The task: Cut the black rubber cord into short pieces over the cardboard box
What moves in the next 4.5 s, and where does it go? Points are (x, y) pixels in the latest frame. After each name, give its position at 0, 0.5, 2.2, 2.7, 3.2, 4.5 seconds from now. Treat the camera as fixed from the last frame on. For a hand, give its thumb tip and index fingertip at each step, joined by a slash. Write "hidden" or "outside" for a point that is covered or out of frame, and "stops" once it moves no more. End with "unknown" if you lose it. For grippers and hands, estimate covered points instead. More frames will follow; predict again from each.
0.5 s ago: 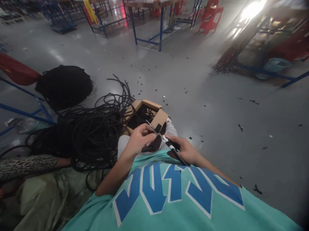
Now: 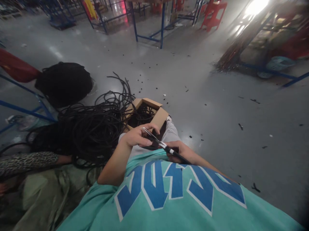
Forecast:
black-handled scissors: (164, 146) (165, 146) (175, 131) (173, 134) hidden (164, 141)
black rubber cord: (154, 135) (152, 134) (148, 108) (146, 114) (141, 127) (149, 130)
left hand: (153, 144)/(158, 134) (151, 145)/(155, 132) (150, 106)/(149, 104) (146, 111)/(145, 107) (143, 120)/(145, 119) (150, 133)/(150, 132)
right hand: (167, 160)/(157, 153) (165, 160)/(158, 152) (172, 138)/(170, 132) (170, 141)/(167, 135) unknown

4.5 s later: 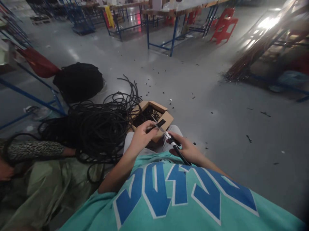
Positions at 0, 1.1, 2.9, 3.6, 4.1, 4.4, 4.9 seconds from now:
black-handled scissors: (170, 139) (172, 144) (182, 141) (172, 141) (172, 141) (173, 143) (170, 148)
black rubber cord: (157, 126) (160, 133) (146, 106) (157, 124) (162, 129) (163, 129) (157, 136)
left hand: (158, 129)/(158, 128) (160, 136)/(156, 143) (150, 110)/(147, 102) (155, 126)/(155, 126) (162, 131)/(160, 135) (162, 131)/(160, 134) (158, 150)/(164, 133)
right hand: (171, 151)/(164, 133) (174, 156)/(163, 142) (179, 150)/(174, 142) (171, 151)/(165, 136) (173, 153)/(164, 139) (176, 154)/(165, 141) (173, 162)/(163, 154)

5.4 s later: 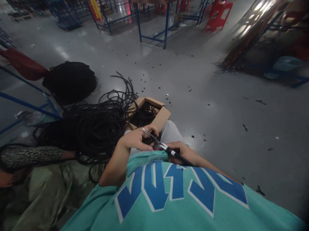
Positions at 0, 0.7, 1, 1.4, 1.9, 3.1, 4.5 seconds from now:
black-handled scissors: (167, 149) (176, 138) (178, 139) (173, 133) (170, 138) (165, 142) (170, 142)
black rubber cord: (150, 137) (145, 108) (144, 96) (145, 115) (147, 123) (153, 131) (145, 127)
left hand: (152, 151)/(156, 137) (151, 107)/(150, 102) (149, 98)/(147, 88) (149, 118)/(148, 109) (149, 127)/(147, 124) (155, 137)/(152, 128) (147, 134)/(152, 126)
right hand: (169, 162)/(158, 155) (173, 150)/(167, 141) (175, 150)/(171, 142) (170, 144)/(166, 135) (169, 149)/(163, 132) (168, 153)/(157, 142) (168, 155)/(163, 149)

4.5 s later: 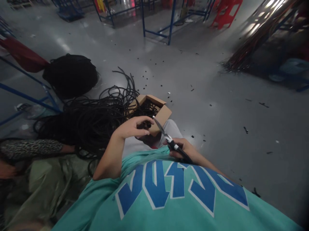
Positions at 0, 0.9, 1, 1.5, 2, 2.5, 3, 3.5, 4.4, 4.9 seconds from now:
black-handled scissors: (171, 142) (175, 132) (174, 131) (167, 139) (165, 141) (166, 142) (162, 151) (163, 150) (166, 148) (165, 146)
black rubber cord: (146, 125) (148, 110) (150, 116) (148, 122) (156, 130) (156, 131) (149, 139) (147, 140) (152, 140) (153, 139)
left hand: (149, 133)/(153, 124) (151, 113)/(149, 107) (151, 118)/(149, 114) (147, 124)/(146, 123) (152, 131)/(150, 132) (152, 132)/(151, 132) (145, 154)/(157, 136) (148, 152)/(154, 141) (151, 143)/(158, 134) (153, 147)/(159, 136)
right hand: (168, 155)/(163, 148) (172, 142)/(168, 135) (170, 141)/(166, 135) (165, 152)/(161, 134) (162, 153)/(158, 134) (164, 154)/(159, 141) (161, 162)/(153, 153) (162, 162)/(154, 154) (167, 162)/(157, 151) (167, 162)/(157, 152)

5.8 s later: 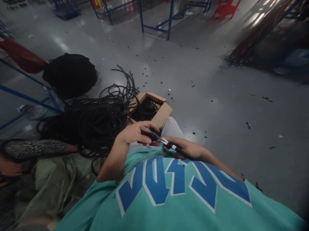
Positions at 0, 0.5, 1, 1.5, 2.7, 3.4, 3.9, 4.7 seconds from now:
black-handled scissors: (168, 144) (172, 141) (166, 135) (165, 142) (176, 133) (173, 137) (169, 137) (165, 146)
black rubber cord: (152, 135) (154, 128) (153, 124) (150, 131) (147, 113) (152, 119) (158, 126) (152, 135)
left hand: (151, 143)/(156, 132) (155, 136)/(154, 126) (159, 131)/(151, 127) (151, 145)/(160, 125) (149, 108)/(151, 106) (152, 123)/(150, 122) (157, 129)/(155, 131) (149, 144)/(158, 133)
right hand: (173, 157)/(158, 145) (174, 154)/(162, 142) (170, 145)/(159, 133) (168, 153)/(156, 143) (175, 142)/(169, 135) (174, 148)/(164, 131) (173, 148)/(161, 131) (165, 159)/(154, 150)

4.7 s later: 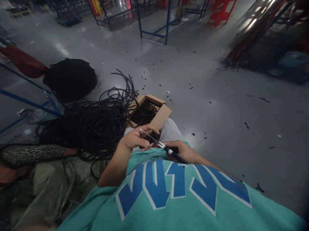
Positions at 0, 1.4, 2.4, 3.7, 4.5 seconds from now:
black-handled scissors: (164, 147) (167, 144) (178, 135) (169, 137) (169, 138)
black rubber cord: (152, 136) (154, 137) (143, 95) (158, 125) (158, 128)
left hand: (148, 145)/(157, 134) (155, 148)/(162, 136) (149, 86)/(147, 86) (157, 128)/(155, 129) (155, 131)/(155, 129)
right hand: (164, 159)/(154, 151) (170, 159)/(159, 150) (177, 145)/(171, 138) (170, 147)/(161, 130) (171, 149)/(160, 131)

